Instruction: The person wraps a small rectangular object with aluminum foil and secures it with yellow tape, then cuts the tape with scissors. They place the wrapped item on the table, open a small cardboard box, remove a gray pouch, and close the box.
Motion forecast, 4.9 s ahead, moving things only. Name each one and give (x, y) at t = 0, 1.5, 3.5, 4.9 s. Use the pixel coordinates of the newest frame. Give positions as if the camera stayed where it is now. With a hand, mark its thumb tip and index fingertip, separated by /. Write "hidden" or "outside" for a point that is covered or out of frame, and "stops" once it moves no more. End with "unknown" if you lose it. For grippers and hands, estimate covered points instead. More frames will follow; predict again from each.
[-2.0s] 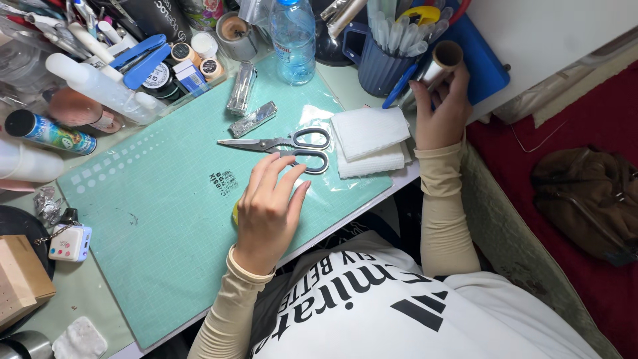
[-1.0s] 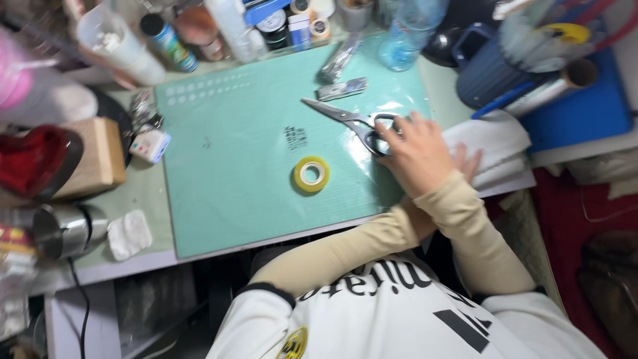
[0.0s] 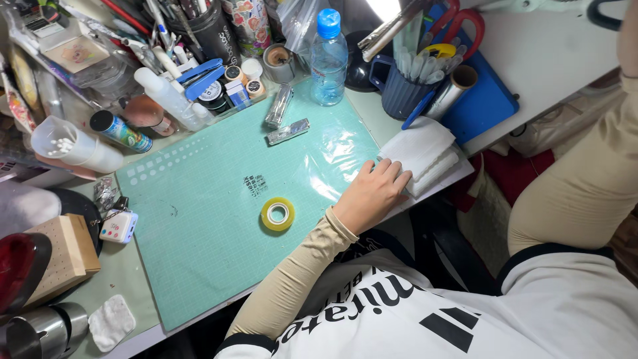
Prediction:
clear plastic film sheet: (337, 160) (348, 161) (321, 192) (331, 177)
left hand: (400, 193)/(405, 174) (400, 188)/(404, 166) (261, 215)/(261, 210) (165, 190)/(138, 187)
right hand: (602, 19)/outside (462, 20)/(452, 3) outside (308, 183)/(298, 157)

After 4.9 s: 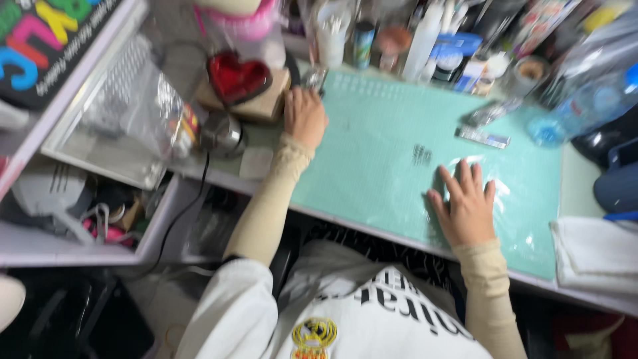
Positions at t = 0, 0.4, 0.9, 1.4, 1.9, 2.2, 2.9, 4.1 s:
small white keychain gadget with colored buttons: hidden (315, 115) (316, 110) (310, 100) (399, 283) hidden hidden (312, 105)
left hand: (322, 109)/(311, 93) (320, 94)/(319, 89) (331, 137)/(332, 107) (310, 97)/(304, 75) (393, 324)/(412, 308) (390, 336)/(406, 337) (368, 341)/(383, 338) (314, 114)/(317, 95)
right hand: (430, 194)/(442, 167) (424, 202)/(439, 174) (425, 205)/(440, 175) (426, 206)/(441, 176) (427, 208)/(441, 178) (429, 208)/(443, 178) (431, 208)/(445, 178) (422, 206)/(437, 177)

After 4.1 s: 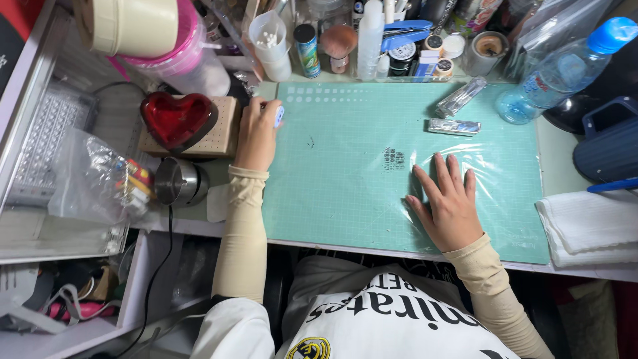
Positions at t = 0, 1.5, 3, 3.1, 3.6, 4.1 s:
red heart-shaped ashtray: (178, 119) (197, 102) (354, 136) stops
perforated wooden block: (202, 130) (202, 130) (208, 111) (228, 106) (349, 136) (351, 140)
small cardboard box: (234, 127) (234, 127) (234, 127) (234, 127) (234, 127) (202, 125)
left hand: (280, 125)/(278, 105) (236, 103)/(138, 86) (240, 145)/(247, 66) (256, 145)/(262, 64) (373, 173)/(409, 101) (239, 134)/(244, 84)
right hand: (408, 200)/(417, 167) (426, 189)/(433, 161) (422, 190)/(429, 159) stops

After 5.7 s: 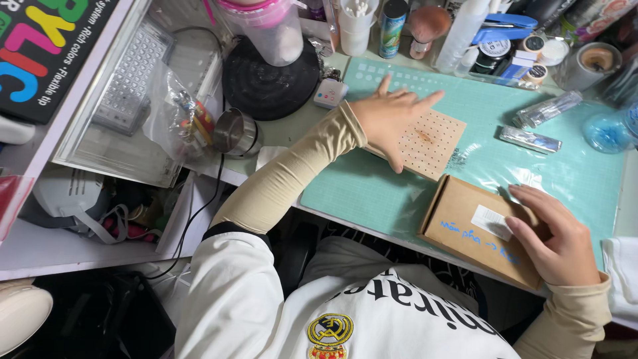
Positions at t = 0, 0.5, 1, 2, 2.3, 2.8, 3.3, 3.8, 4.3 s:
red heart-shaped ashtray: (407, 130) (407, 130) (407, 130) (393, 125) (308, 63) (273, 82) (255, 83) stops
perforated wooden block: (417, 138) (307, 71) (278, 91) (271, 93) stops
small cardboard box: (485, 231) (477, 229) (476, 230) (486, 245) (481, 243) (481, 238) (484, 233) (506, 248) (483, 222)
left hand: (392, 172)/(439, 85) (303, 109)/(314, 24) (268, 119)/(274, 75) (364, 144)/(405, 102) (296, 98)/(303, 42) (261, 116)/(263, 62) (325, 134)/(331, 75) (406, 243)/(470, 178) (414, 203)/(429, 132)
right hand: (509, 220)/(514, 191) (525, 211)/(526, 197) (527, 210)/(527, 196) (517, 209)/(512, 188) (520, 207)/(516, 192) (520, 208)/(519, 195) (496, 261)/(516, 216) (480, 253)/(496, 217) (457, 213)/(465, 175)

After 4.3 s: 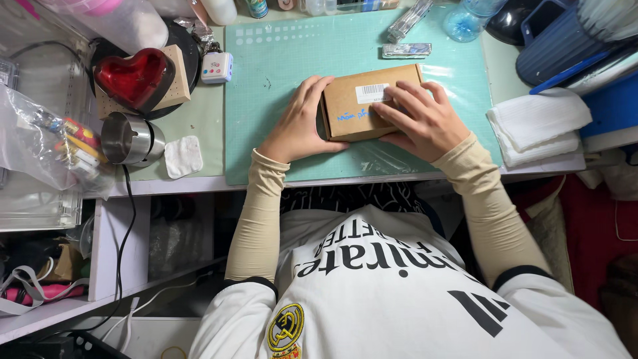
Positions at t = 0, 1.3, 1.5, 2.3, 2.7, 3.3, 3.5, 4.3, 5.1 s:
small cardboard box: (373, 102) (376, 120) (381, 121) (376, 117) (375, 124) (377, 128) (377, 126) (377, 133) (371, 126)
gray pouch: hidden (350, 122) (350, 122) (350, 130) (349, 140) (262, 86) (288, 81) (290, 75) (290, 75)
left hand: (345, 148)/(331, 76) (349, 163)/(321, 82) (355, 143)/(345, 106) (366, 165)/(342, 105) (361, 177)/(337, 118) (258, 81)/(256, 62) (311, 89)/(288, 61) (291, 145)/(285, 111) (339, 173)/(340, 140)
right hand: (384, 141)/(375, 103) (394, 84)/(392, 67) (387, 126)/(386, 103) (402, 119)/(388, 107) (373, 126)/(361, 104) (428, 108)/(425, 117) (440, 105)/(436, 102) (435, 160)/(436, 147) (413, 157)/(417, 119)

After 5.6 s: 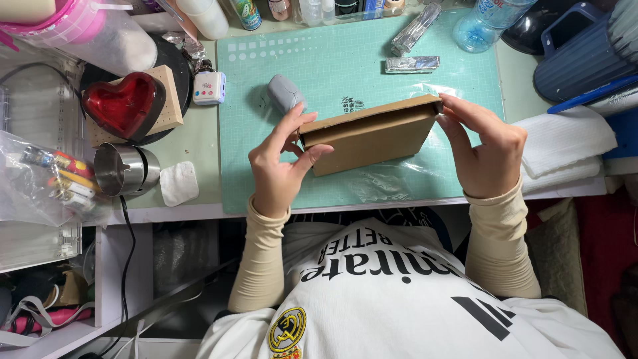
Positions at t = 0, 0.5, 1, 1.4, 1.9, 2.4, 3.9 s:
small cardboard box: (370, 135) (372, 136) (372, 135) (377, 132) (380, 132) (380, 131) (386, 139)
left hand: (331, 145)/(302, 105) (337, 156)/(315, 119) (337, 156)/(306, 118) (334, 152)/(303, 137) (340, 157)/(315, 146) (339, 154)/(313, 132) (345, 166)/(331, 151)
right hand: (440, 114)/(446, 96) (443, 104)/(443, 88) (439, 110)/(445, 108) (441, 109)/(447, 99) (444, 109)/(451, 100) (439, 98)/(449, 89) (427, 140)/(437, 109)

